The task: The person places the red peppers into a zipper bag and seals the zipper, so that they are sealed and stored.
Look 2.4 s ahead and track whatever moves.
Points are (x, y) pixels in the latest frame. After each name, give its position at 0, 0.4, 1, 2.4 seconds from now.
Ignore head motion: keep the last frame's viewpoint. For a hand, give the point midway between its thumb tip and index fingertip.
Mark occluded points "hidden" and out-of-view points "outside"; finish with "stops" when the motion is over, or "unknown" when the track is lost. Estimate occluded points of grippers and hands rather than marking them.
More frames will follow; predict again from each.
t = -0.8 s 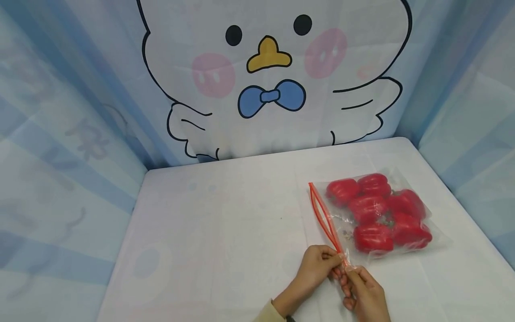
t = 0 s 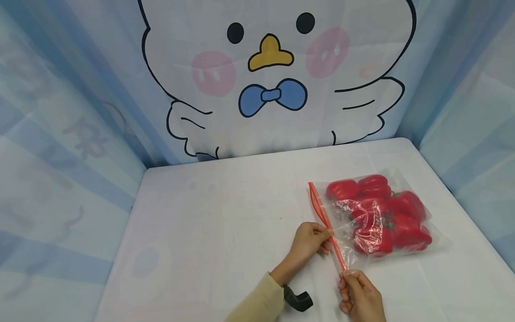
left hand: (333, 233) (329, 224) (324, 209) (312, 185)

